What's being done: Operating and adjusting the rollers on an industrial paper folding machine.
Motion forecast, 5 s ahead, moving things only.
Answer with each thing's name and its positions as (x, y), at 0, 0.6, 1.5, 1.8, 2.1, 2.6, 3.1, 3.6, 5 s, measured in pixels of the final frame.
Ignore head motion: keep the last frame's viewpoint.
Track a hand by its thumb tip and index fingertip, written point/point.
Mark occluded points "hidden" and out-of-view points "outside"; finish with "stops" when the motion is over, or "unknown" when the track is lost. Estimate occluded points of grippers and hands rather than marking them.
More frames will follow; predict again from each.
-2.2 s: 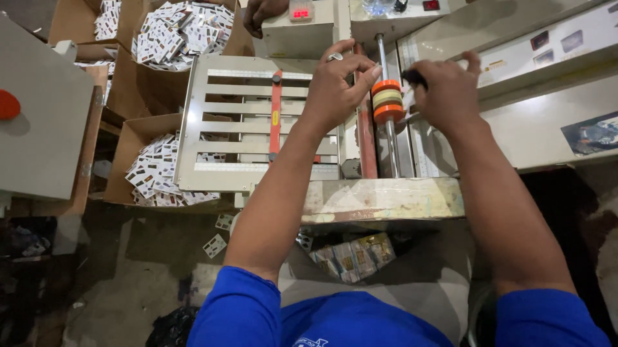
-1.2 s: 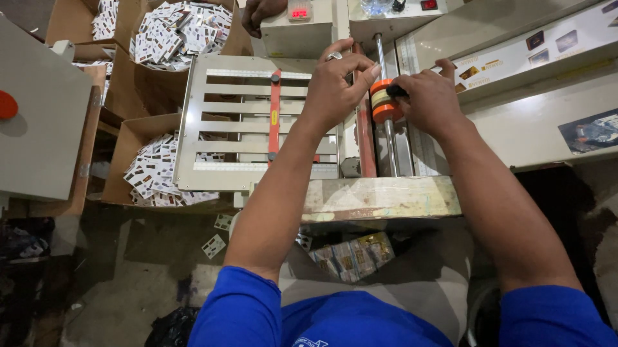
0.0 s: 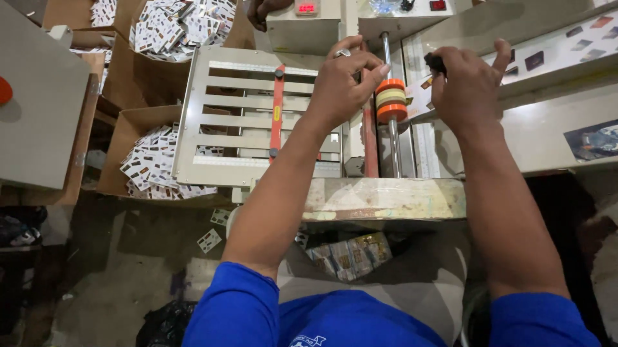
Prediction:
small black cloth: (435, 63) (411, 87) (415, 91) (430, 72) (419, 77) (409, 77) outside outside outside
left hand: (383, 72)/(381, 76) (384, 72)/(383, 74) (386, 73)/(384, 76) (383, 73)/(382, 77) (383, 74)/(381, 75) (377, 66)/(376, 61) (358, 50)/(347, 42) (340, 50)/(326, 41) (360, 53)/(346, 42)
right hand: (442, 69)/(437, 59) (419, 92)/(413, 83) (418, 97)/(417, 91) (438, 76)/(435, 67) (426, 80)/(416, 73) (413, 85)/(405, 69) outside outside outside

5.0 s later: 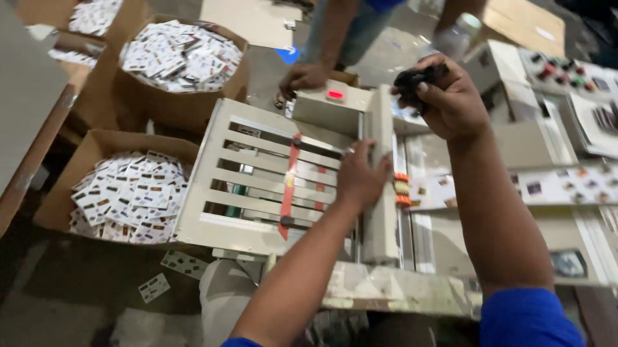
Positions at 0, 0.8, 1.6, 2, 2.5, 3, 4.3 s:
small black cloth: (415, 86) (445, 180) (418, 194) stops
left hand: (388, 160)/(373, 144) (392, 159)/(379, 149) (396, 161)/(383, 150) stops
right hand: (423, 91)/(421, 71) (447, 183)/(447, 174) (419, 198)/(415, 192) (423, 202)/(418, 191) stops

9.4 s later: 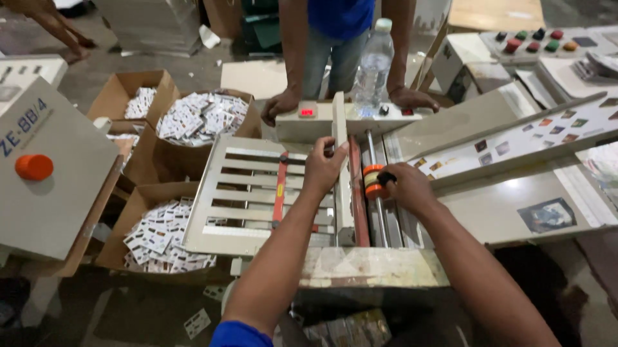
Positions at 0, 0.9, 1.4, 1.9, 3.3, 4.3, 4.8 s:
left hand: (349, 146)/(335, 142) (348, 152)/(341, 156) (349, 151)/(339, 161) (349, 151)/(339, 161) (348, 149)/(334, 142) (353, 148)/(339, 143) (352, 148)/(338, 144)
right hand: (389, 185)/(382, 176) (391, 182)/(383, 173) (391, 178)/(386, 170) (392, 182)/(381, 173) (399, 177)/(391, 166) (391, 186)/(381, 174) (390, 188)/(381, 177)

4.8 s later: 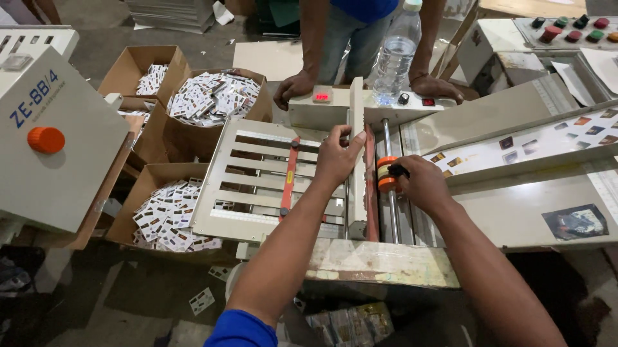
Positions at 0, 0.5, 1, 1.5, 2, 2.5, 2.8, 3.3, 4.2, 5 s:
small black cloth: (397, 171) (410, 163) (416, 154) (418, 154) (406, 167) (403, 165) stops
right hand: (402, 179)/(393, 167) (416, 172)/(408, 158) (413, 156)/(413, 137) (410, 160)/(415, 144) (407, 173)/(404, 161) (404, 170)/(402, 165) (400, 174)/(397, 165) stops

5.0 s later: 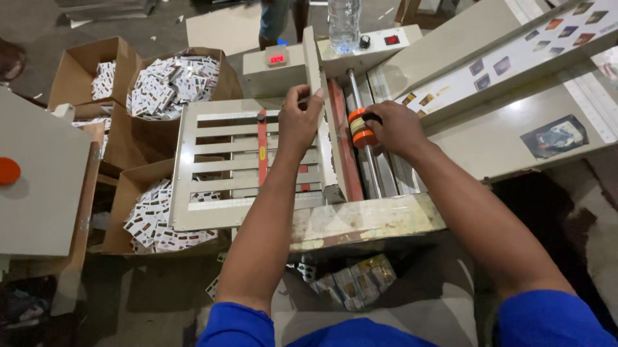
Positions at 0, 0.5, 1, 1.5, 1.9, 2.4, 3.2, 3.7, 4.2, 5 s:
small black cloth: (372, 118) (372, 119) (372, 117) (375, 114) (372, 120) (373, 118) (389, 111) (399, 107) (402, 96) (396, 99)
left hand: (323, 90)/(312, 88) (322, 95)/(315, 92) (322, 94)/(314, 91) (325, 88)/(312, 85) (323, 92)/(310, 90) (335, 99)/(340, 93) (339, 106)/(334, 118) stops
right hand: (370, 125)/(368, 115) (373, 124)/(369, 115) (372, 123)/(369, 115) (375, 127)/(366, 117) (374, 129)/(366, 116) (378, 127)/(370, 115) (393, 114)/(387, 107) (405, 108)/(402, 110) (407, 95)/(400, 92) (400, 100)/(392, 94)

